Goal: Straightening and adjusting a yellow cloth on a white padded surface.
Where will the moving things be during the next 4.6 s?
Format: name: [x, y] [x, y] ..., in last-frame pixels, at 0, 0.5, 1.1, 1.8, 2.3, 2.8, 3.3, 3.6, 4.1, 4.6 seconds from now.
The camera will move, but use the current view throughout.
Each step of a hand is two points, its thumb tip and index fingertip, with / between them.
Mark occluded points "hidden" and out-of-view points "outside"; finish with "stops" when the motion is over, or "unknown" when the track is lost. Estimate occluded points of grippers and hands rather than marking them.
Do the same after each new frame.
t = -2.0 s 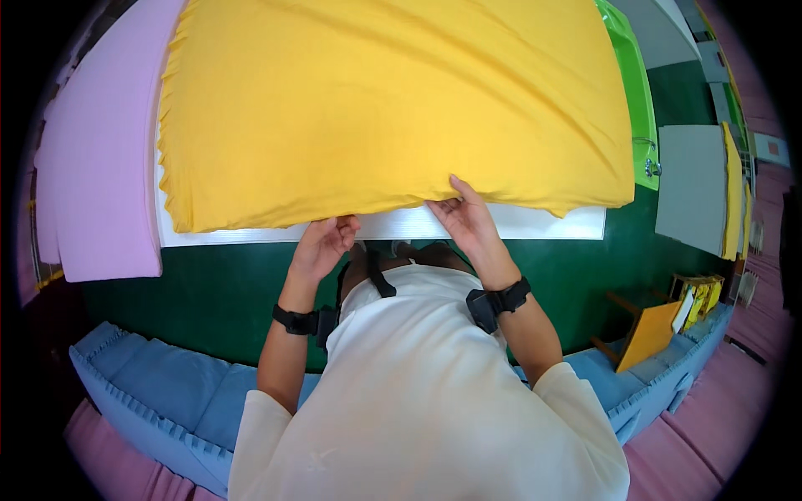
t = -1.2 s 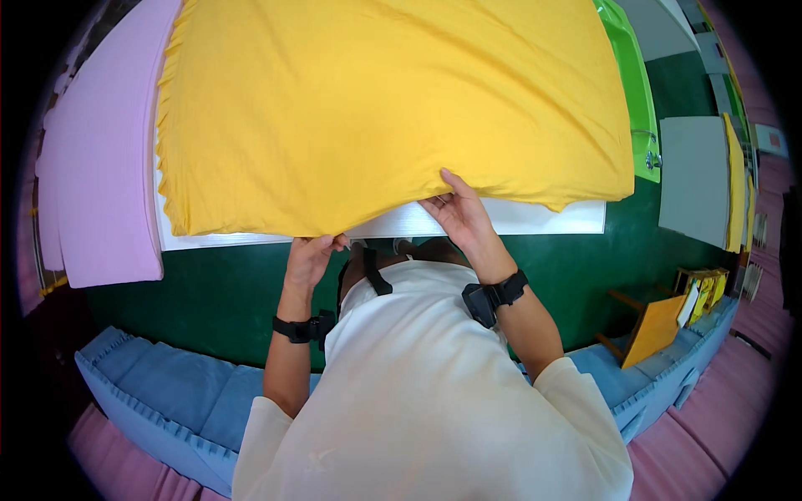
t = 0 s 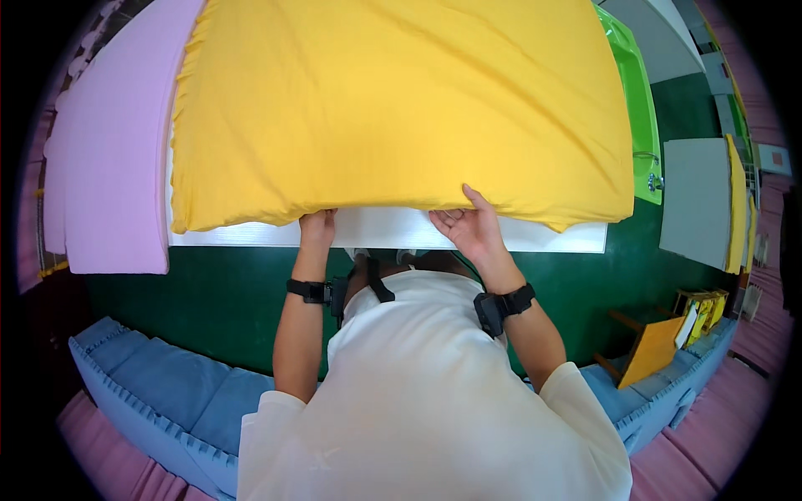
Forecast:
yellow ruffled cloth covering a pad: [403, 88] [402, 93] [397, 89] [378, 74] [376, 75] [376, 76] [404, 84] [423, 84] [513, 89] [534, 102]
left hand: [323, 188]/[319, 179] [280, 224]/[280, 215] [269, 214]/[268, 203] [259, 176]/[273, 167] [269, 201]/[276, 191] [310, 203]/[320, 187] [288, 199]/[302, 214] [334, 215]/[333, 223] [474, 199]/[501, 178] [469, 181]/[500, 156]
right hand: [468, 183]/[448, 185] [460, 196]/[448, 189] [402, 206]/[391, 194] [394, 190]/[388, 181] [391, 188]/[374, 179] [381, 181]/[378, 168] [456, 206]/[444, 210] [543, 212]/[535, 204] [537, 205]/[530, 193] [546, 211]/[544, 196]

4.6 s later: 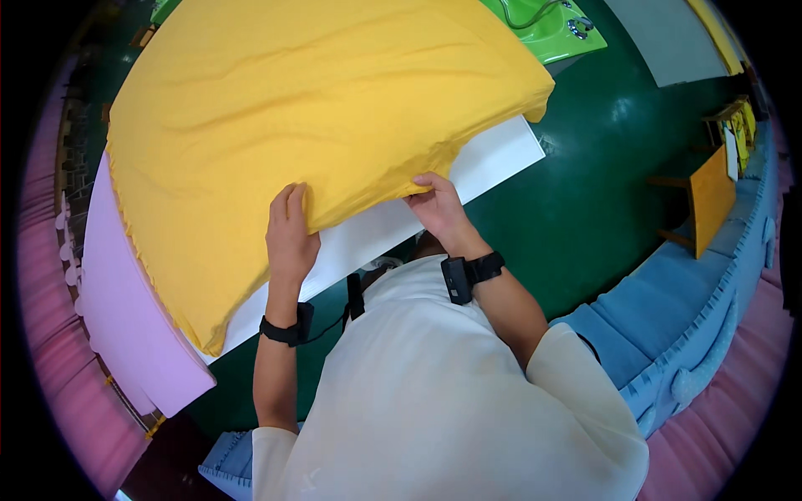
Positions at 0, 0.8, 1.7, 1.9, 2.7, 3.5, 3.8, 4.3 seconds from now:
yellow ruffled cloth covering a pad: [303, 103] [320, 96] [306, 103] [296, 105] [272, 130] [269, 118] [257, 127] [242, 140]
left hand: [304, 222]/[304, 184] [298, 218]/[290, 178] [332, 205]/[333, 175] [329, 205]/[335, 178] [267, 275]/[270, 266] [259, 278]/[260, 278] [237, 290]/[243, 284] [234, 286]/[231, 280]
right hand: [418, 174]/[413, 157] [412, 179]/[405, 172] [406, 172]/[393, 155] [372, 192]/[365, 187] [376, 189]/[369, 182] [377, 177]/[377, 179] [387, 167]/[377, 176] [386, 161]/[379, 158]

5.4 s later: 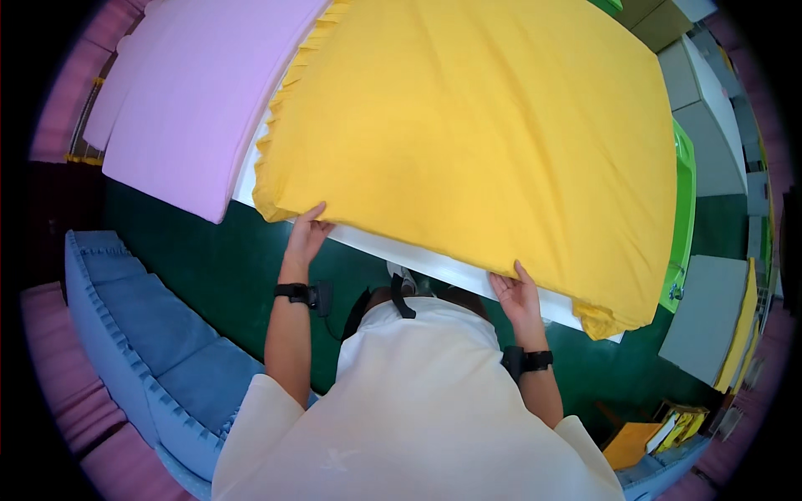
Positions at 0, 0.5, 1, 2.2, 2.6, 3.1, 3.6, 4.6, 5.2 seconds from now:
yellow ruffled cloth covering a pad: [479, 120] [481, 104] [491, 106] [479, 129] [482, 131] [484, 131] [484, 127] [488, 126] [493, 128]
left hand: [319, 203]/[323, 197] [304, 185]/[279, 174] [285, 188]/[273, 187] [308, 200]/[301, 195] [307, 209]/[302, 191] [299, 215]/[292, 194] [301, 211]/[315, 206] [319, 177]/[325, 175] [329, 193]/[323, 189]
right hand: [520, 263]/[507, 262] [522, 266]/[517, 258] [535, 268]/[528, 259] [462, 250]/[437, 259] [450, 239]/[421, 246] [453, 239]/[439, 233] [444, 244]/[437, 233] [449, 245]/[439, 242] [465, 250]/[454, 247]

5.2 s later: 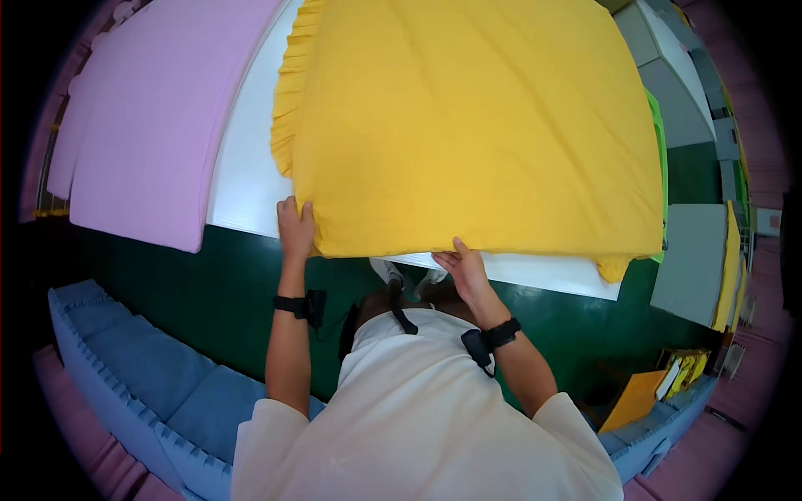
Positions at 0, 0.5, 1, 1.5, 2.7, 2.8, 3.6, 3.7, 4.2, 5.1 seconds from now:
yellow ruffled cloth covering a pad: [470, 106] [482, 112] [513, 144] [513, 135] [540, 127] [541, 125] [546, 131] [546, 130] [548, 134] [565, 151]
left hand: [307, 198]/[299, 195] [356, 248]/[360, 246] [438, 260]/[433, 261] [402, 125]/[387, 135] [455, 146]/[453, 146] [457, 141]/[454, 142] [402, 140]/[393, 143] [376, 128]/[361, 130] [405, 122]/[407, 120] [406, 135]/[410, 131]
right hand: [458, 234]/[445, 232] [504, 242]/[495, 240] [549, 285]/[544, 293] [504, 301]/[486, 303] [515, 284]/[483, 288] [510, 283]/[476, 292] [542, 277]/[541, 263] [548, 289]/[546, 276] [545, 306]/[542, 295] [593, 331]/[593, 313]

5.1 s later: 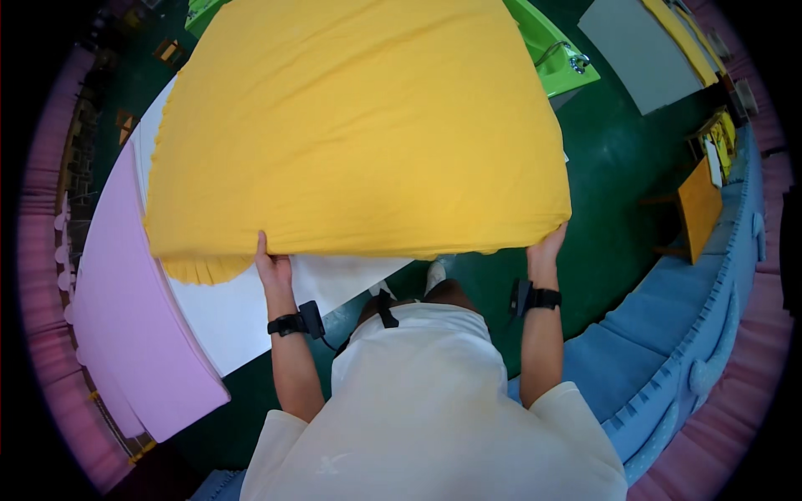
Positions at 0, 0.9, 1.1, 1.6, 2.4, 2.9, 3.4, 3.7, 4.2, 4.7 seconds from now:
yellow ruffled cloth covering a pad: [361, 113] [337, 125] [335, 127] [343, 118] [345, 122] [346, 126] [351, 125] [340, 129] [330, 139] [322, 154]
left hand: [258, 230]/[264, 221] [292, 244]/[293, 234] [291, 245]/[292, 235] [294, 245]/[294, 235] [400, 226]/[412, 216] [347, 226]/[353, 214] [346, 228]/[351, 216] [347, 229]/[351, 219] [355, 224]/[361, 216] [333, 257]/[340, 268]
right hand: [566, 211]/[553, 194] [564, 132]/[550, 123] [543, 155]/[532, 160] [499, 156]/[479, 151] [501, 153]/[485, 148] [532, 172]/[520, 172] [552, 150]/[538, 142] [547, 149]/[538, 137] [542, 138]/[534, 136] [517, 165]/[513, 161]

